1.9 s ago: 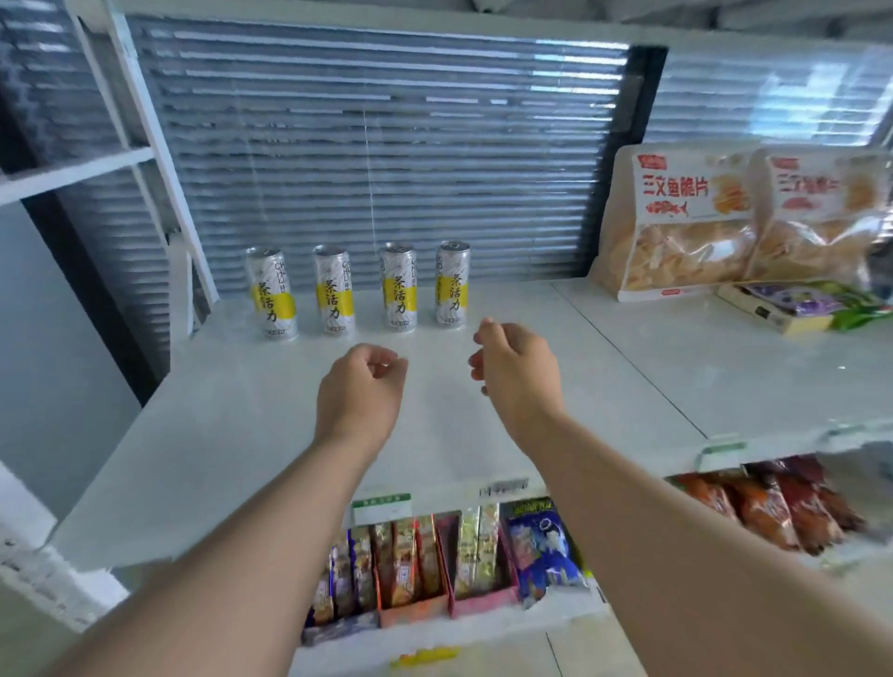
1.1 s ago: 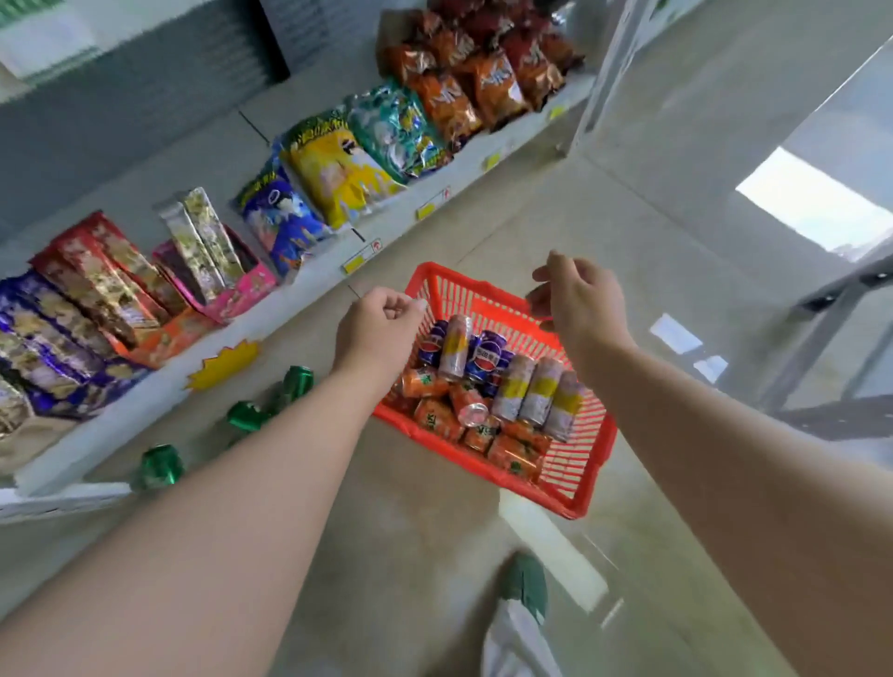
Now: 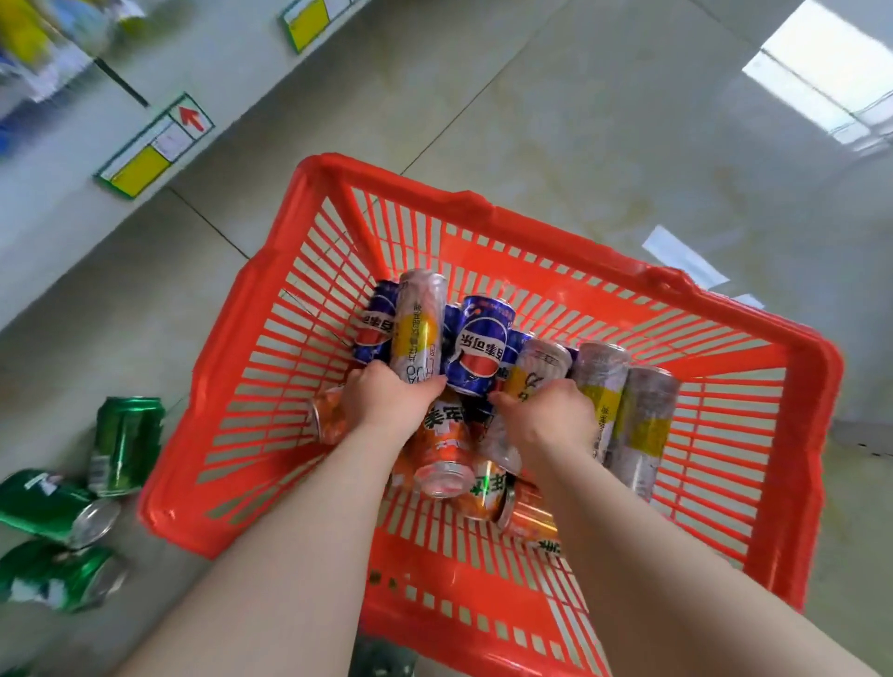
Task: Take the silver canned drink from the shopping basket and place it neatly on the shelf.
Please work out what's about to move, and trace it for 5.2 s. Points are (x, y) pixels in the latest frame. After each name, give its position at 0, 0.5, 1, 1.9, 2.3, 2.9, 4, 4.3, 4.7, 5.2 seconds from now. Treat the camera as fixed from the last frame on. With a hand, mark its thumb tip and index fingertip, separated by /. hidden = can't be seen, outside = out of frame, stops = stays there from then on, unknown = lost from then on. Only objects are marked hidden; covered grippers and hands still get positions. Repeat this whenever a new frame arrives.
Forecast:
silver can with yellow band: (417, 328) (395, 349) hidden hidden hidden hidden hidden hidden hidden hidden
left hand: (448, 372)/(397, 376) (413, 371)/(369, 392) unknown
right hand: (496, 387)/(523, 414) (517, 376)/(554, 407) unknown

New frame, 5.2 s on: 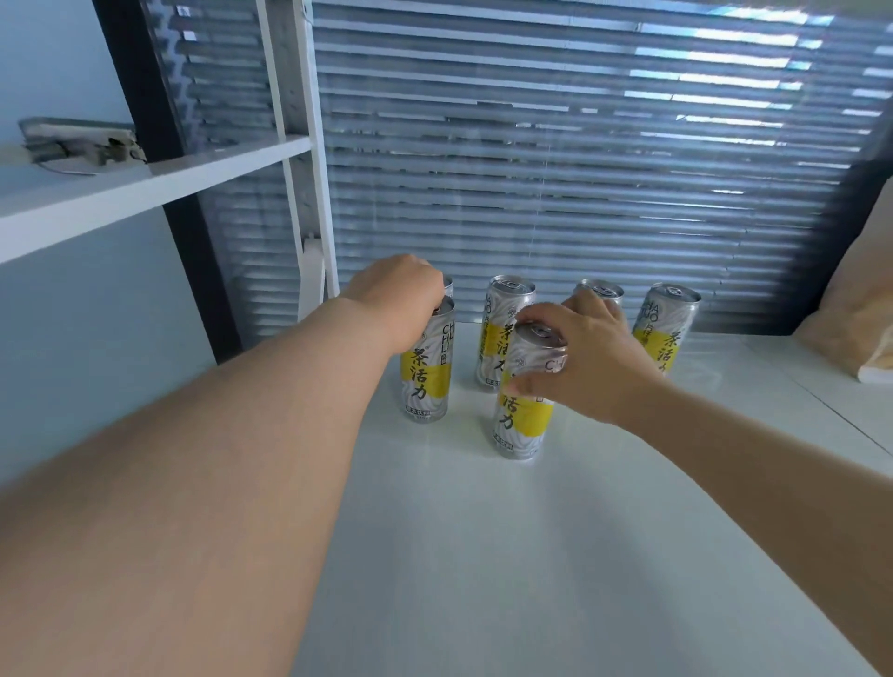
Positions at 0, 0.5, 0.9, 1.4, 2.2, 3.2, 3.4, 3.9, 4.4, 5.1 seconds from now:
silver can with yellow band: (427, 362) (425, 361) (427, 362) (428, 363) (471, 396) stops
silver can with yellow band: (527, 392) (512, 375) (509, 367) (506, 364) (543, 387) stops
left hand: (405, 312)/(419, 303) (403, 314)/(415, 311) (410, 318)/(424, 309) (413, 315)/(429, 306) (442, 321)/(434, 290) outside outside outside outside outside
right hand: (502, 386)/(513, 309) (511, 376)/(518, 312) (508, 363)/(527, 311) (518, 366)/(531, 310) (574, 350)/(578, 340) outside outside outside outside outside

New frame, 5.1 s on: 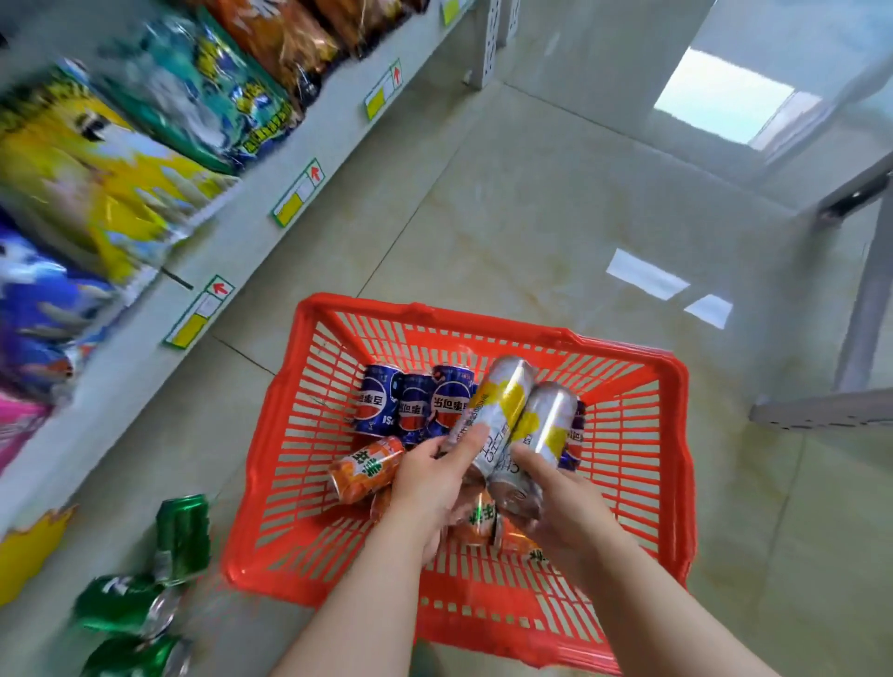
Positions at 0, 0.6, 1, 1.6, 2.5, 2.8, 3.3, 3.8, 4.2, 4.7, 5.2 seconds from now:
silver can with yellow band: (488, 416) outside hidden hidden hidden hidden hidden hidden hidden hidden hidden
silver can with yellow band: (533, 445) outside hidden hidden hidden hidden hidden hidden hidden hidden hidden
right hand: (506, 450)/(496, 457) outside unknown

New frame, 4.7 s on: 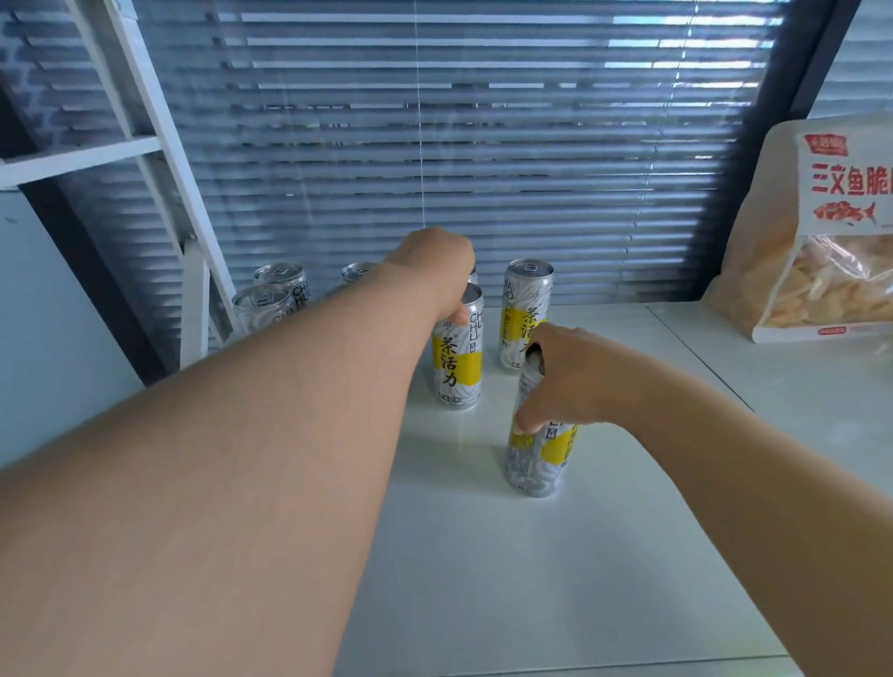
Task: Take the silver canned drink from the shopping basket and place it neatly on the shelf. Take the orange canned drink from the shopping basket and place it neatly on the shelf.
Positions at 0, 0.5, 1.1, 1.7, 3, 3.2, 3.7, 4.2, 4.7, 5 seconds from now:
silver can with yellow band: (540, 426) (548, 391) (545, 387) (533, 357) (534, 344) stops
left hand: (466, 316)/(441, 298) (466, 305)/(444, 294) (468, 315)/(441, 299) (460, 313)/(437, 297) (469, 316)/(441, 298) (466, 314)/(436, 305) (455, 297)/(444, 272) (449, 467)/(453, 467) outside outside
right hand: (514, 429)/(534, 372) (531, 393)/(537, 302) (530, 380)/(537, 317) (513, 344)/(547, 330) (512, 339)/(538, 326) (527, 341)/(583, 306) (590, 328)/(583, 350) (621, 444)/(597, 476) outside outside

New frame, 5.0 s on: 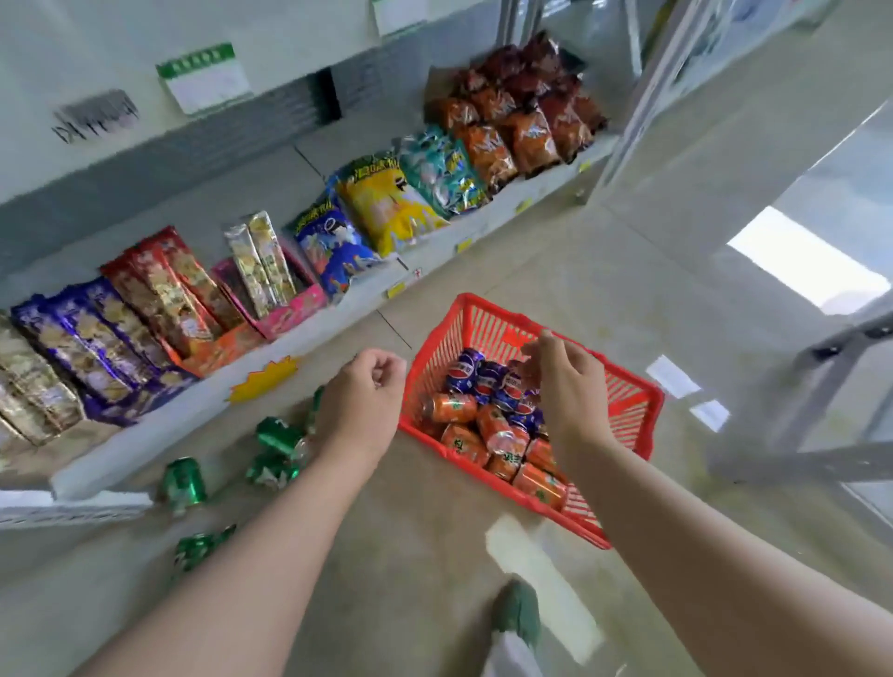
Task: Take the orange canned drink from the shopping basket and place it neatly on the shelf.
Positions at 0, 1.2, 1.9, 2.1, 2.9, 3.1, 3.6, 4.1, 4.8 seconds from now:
orange Mirinda can: (452, 409) (461, 406) (468, 350) (436, 316) outside outside outside outside outside
orange Mirinda can: (495, 430) (492, 419) (522, 345) (492, 294) outside outside outside outside outside
left hand: (397, 354)/(401, 365) (448, 410)/(448, 387) (466, 371)/(452, 337) (433, 340)/(418, 298) outside outside outside outside outside
right hand: (544, 333)/(519, 353) (483, 422)/(497, 434) (508, 356)/(517, 369) (478, 307)/(488, 316) outside outside outside outside outside

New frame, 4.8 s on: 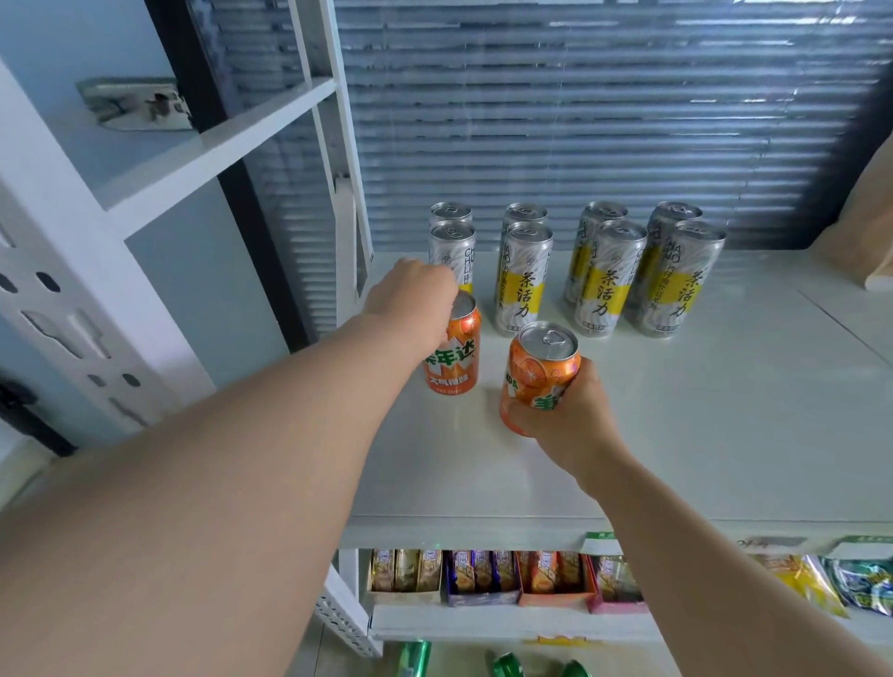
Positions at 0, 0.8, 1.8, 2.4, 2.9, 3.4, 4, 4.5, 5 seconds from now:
orange Mirinda can: (452, 346) (453, 326) (454, 324) (454, 323) (456, 323) (454, 322) (451, 314) (451, 314) hidden
orange Mirinda can: (539, 380) (534, 357) (525, 333) (517, 326) (511, 320) (511, 319) (509, 321) (509, 321) hidden
left hand: (441, 337)/(437, 299) (440, 315)/(439, 282) (447, 312)/(442, 281) (449, 312)/(442, 283) (450, 314)/(441, 288) (447, 306)/(439, 288) (472, 378)/(474, 355) outside/(746, 651) outside
right hand: (501, 405)/(544, 363) (500, 379)/(543, 343) (491, 362)/(545, 328) (493, 354)/(533, 331) (486, 351)/(533, 335) (478, 356)/(536, 333) (577, 377)/(590, 392) outside outside

